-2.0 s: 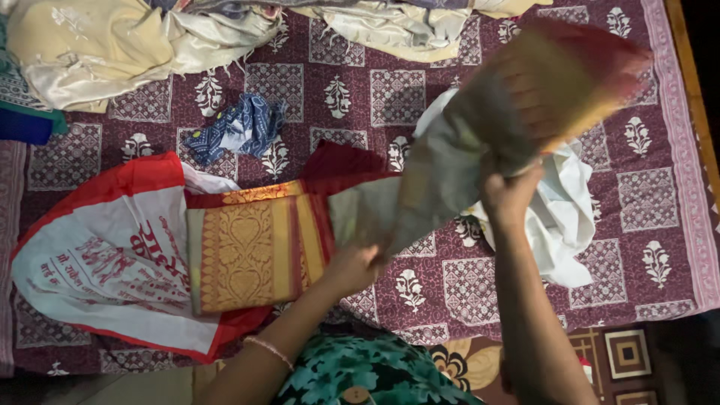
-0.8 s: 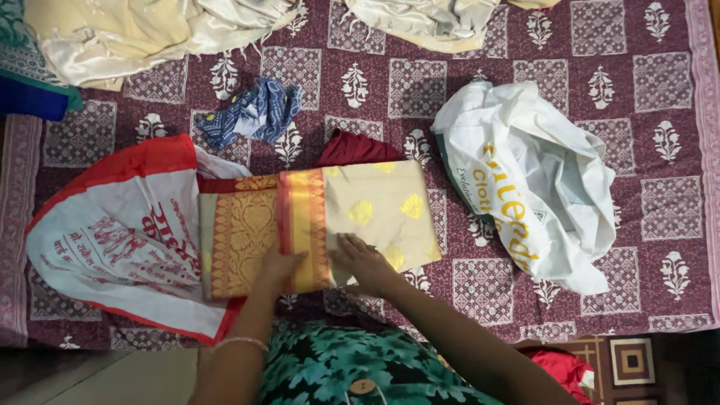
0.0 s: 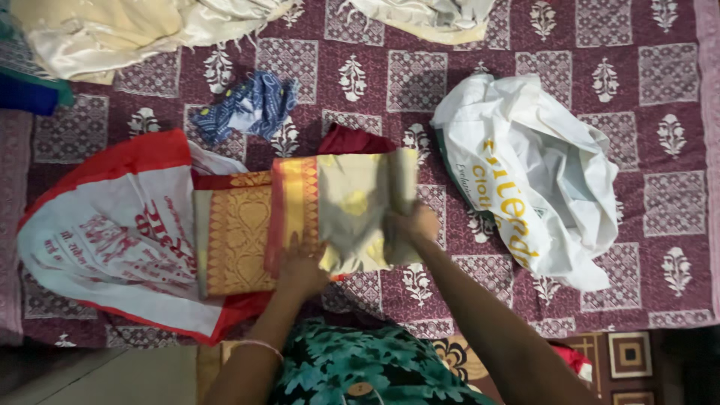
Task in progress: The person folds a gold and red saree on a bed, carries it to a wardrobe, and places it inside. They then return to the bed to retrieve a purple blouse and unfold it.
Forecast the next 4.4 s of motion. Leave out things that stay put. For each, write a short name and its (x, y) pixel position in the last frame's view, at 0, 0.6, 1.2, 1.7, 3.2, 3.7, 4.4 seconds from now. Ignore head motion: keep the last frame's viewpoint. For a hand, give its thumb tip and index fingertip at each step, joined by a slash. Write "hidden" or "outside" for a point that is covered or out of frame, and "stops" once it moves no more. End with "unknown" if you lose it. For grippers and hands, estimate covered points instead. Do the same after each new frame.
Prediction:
gold and red saree: (306, 222) (287, 213) (300, 218) (354, 197) (333, 193) (333, 203) (334, 199)
left hand: (331, 271)/(326, 240) (316, 239)/(315, 225) (297, 205)/(303, 201) (368, 176)/(335, 139) (326, 213)/(319, 183) (309, 242)/(289, 206) (315, 235)/(274, 210)
right hand: (388, 217)/(411, 208) (347, 224)/(351, 189) (332, 291)/(349, 211) (378, 243)/(400, 214) (326, 224)/(330, 187) (341, 200)/(359, 168) (374, 223)/(401, 209)

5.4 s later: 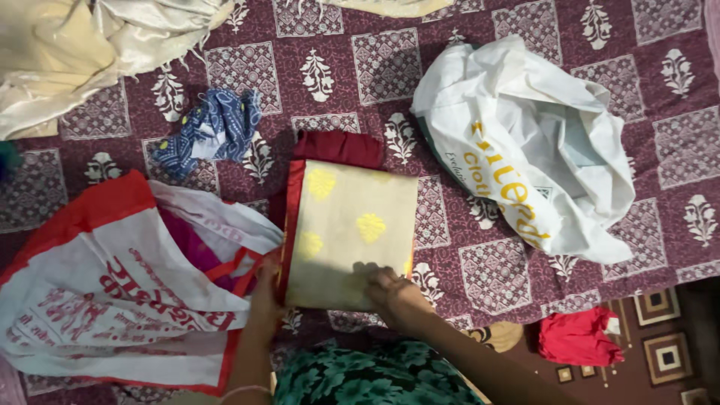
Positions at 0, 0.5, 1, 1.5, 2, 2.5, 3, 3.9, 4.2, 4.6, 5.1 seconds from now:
gold and red saree: (349, 234) (354, 243) (357, 236) (347, 237) (353, 241) (357, 243) (354, 246) (364, 244) (361, 248) (361, 247) (366, 261)
left hand: (277, 270)/(271, 252) (303, 275)/(268, 272) (306, 266)/(270, 266) (317, 243)/(308, 229) (327, 210)/(313, 183) (330, 250)/(301, 225) (317, 286)/(264, 277) (310, 287)/(310, 291) (318, 287)/(311, 298) (325, 271)/(314, 285) (321, 287)/(306, 285)
right hand: (381, 307)/(373, 298) (323, 289)/(305, 252) (321, 255)/(316, 225) (361, 177)/(383, 145) (367, 206)/(382, 177) (377, 259)/(404, 226) (384, 312)/(415, 296) (435, 273)/(428, 282) (424, 277)/(430, 286) (416, 242)/(425, 258) (424, 255)/(443, 252)

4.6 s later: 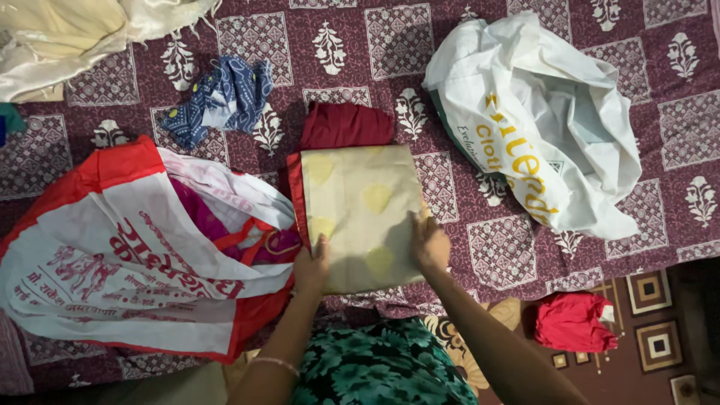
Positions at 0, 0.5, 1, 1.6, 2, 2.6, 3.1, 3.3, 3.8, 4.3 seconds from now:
gold and red saree: (360, 219) (365, 232) (369, 227) (344, 246) (349, 249) (348, 231) (346, 220) (346, 220) (365, 217) (378, 211)
left hand: (326, 242)/(315, 256) (323, 257)/(308, 256) (334, 242)/(329, 252) (251, 248)/(288, 243) (304, 254)/(303, 258) (264, 234)/(267, 234) (301, 233)/(281, 223) (354, 231)/(346, 229) (448, 231)/(449, 232) (431, 206)/(423, 193)
right hand: (413, 214)/(421, 231) (420, 226)/(438, 225) (400, 231)/(405, 221) (375, 296)/(364, 277) (318, 289)/(338, 239) (425, 235)/(416, 229) (452, 214)/(461, 199) (386, 257)/(413, 206) (493, 240)/(492, 226) (512, 225)/(532, 212)

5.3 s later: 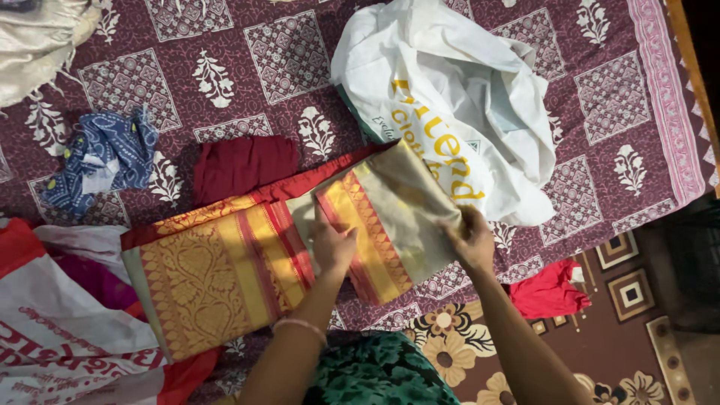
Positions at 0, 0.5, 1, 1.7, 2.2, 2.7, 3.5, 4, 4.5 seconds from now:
gold and red saree: (298, 245) (290, 247) (286, 250) (267, 254) (251, 266) (244, 281) (217, 284) (244, 252) (244, 246)
left hand: (349, 230)/(325, 200) (355, 218)/(327, 178) (359, 255)/(355, 223) (303, 223)/(313, 222) (234, 271)/(238, 261) (199, 299)/(200, 279) (149, 304)/(153, 295) (177, 276)/(133, 274) (210, 228)/(177, 213)
right hand: (450, 220)/(463, 211) (430, 212)/(447, 207) (417, 220)/(434, 210) (353, 252)/(369, 226) (290, 298)/(287, 250) (325, 251)/(344, 225) (276, 279)/(291, 261) (347, 233)/(368, 230) (301, 258)/(320, 261)

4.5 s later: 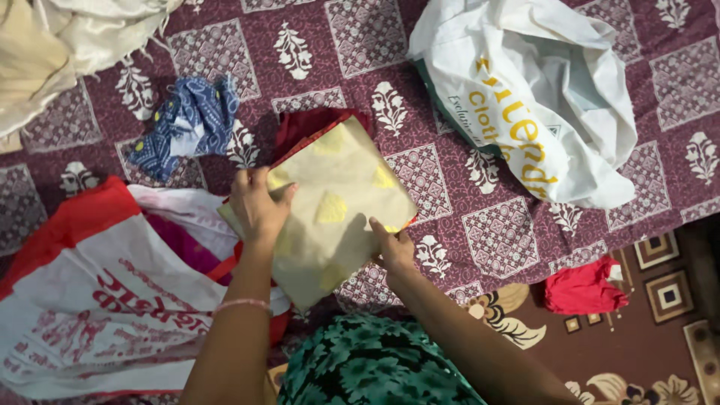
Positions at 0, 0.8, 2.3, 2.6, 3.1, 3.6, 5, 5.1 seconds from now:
gold and red saree: (323, 208) (326, 210) (332, 205) (337, 203) (339, 204) (339, 206) (323, 211) (324, 210)
left hand: (294, 188)/(267, 171) (287, 184)/(271, 170) (314, 148)/(301, 126) (312, 167)/(269, 164) (302, 161)/(273, 154) (300, 185)/(282, 187) (317, 172)/(296, 133) (350, 191)/(328, 139)
right hand: (374, 223)/(387, 229) (371, 245)/(371, 253) (369, 239)/(361, 246) (351, 243)/(348, 258) (335, 274)/(335, 279) (346, 263)/(334, 265) (403, 239)/(382, 245) (387, 229)/(386, 242)

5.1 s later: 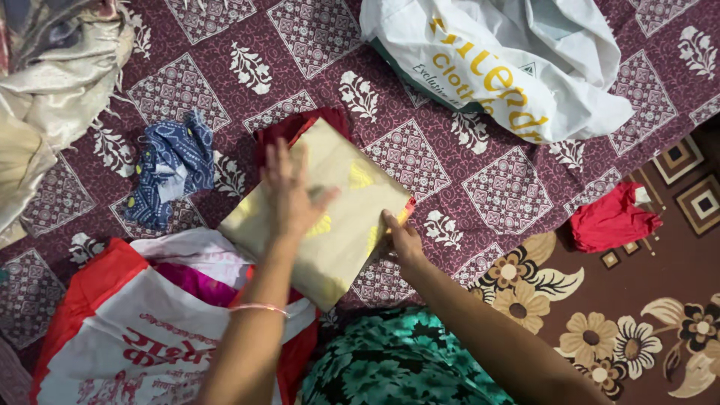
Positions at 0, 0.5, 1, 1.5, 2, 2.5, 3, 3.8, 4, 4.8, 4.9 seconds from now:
gold and red saree: (318, 214) (320, 216) (318, 208) (319, 186) (317, 191) (313, 188) (315, 172) (326, 185) stops
left hand: (337, 190)/(302, 144) (363, 255)/(348, 210) (308, 190)/(251, 170) (314, 209)/(254, 213) (280, 174)/(241, 158) (311, 164)/(281, 140) (330, 230)/(294, 213) (327, 239)/(286, 233) (321, 232)/(275, 229) (323, 239)/(282, 225) (313, 233)/(271, 225)
right hand: (387, 216)/(391, 229) (388, 213)/(387, 211) (360, 219)/(374, 216) (344, 165)/(351, 131) (332, 154)/(352, 115) (317, 157)/(328, 120) (351, 214)/(364, 174) (357, 207)/(379, 166) (370, 201)/(399, 165) (380, 206)/(398, 170) (375, 200)/(397, 162)

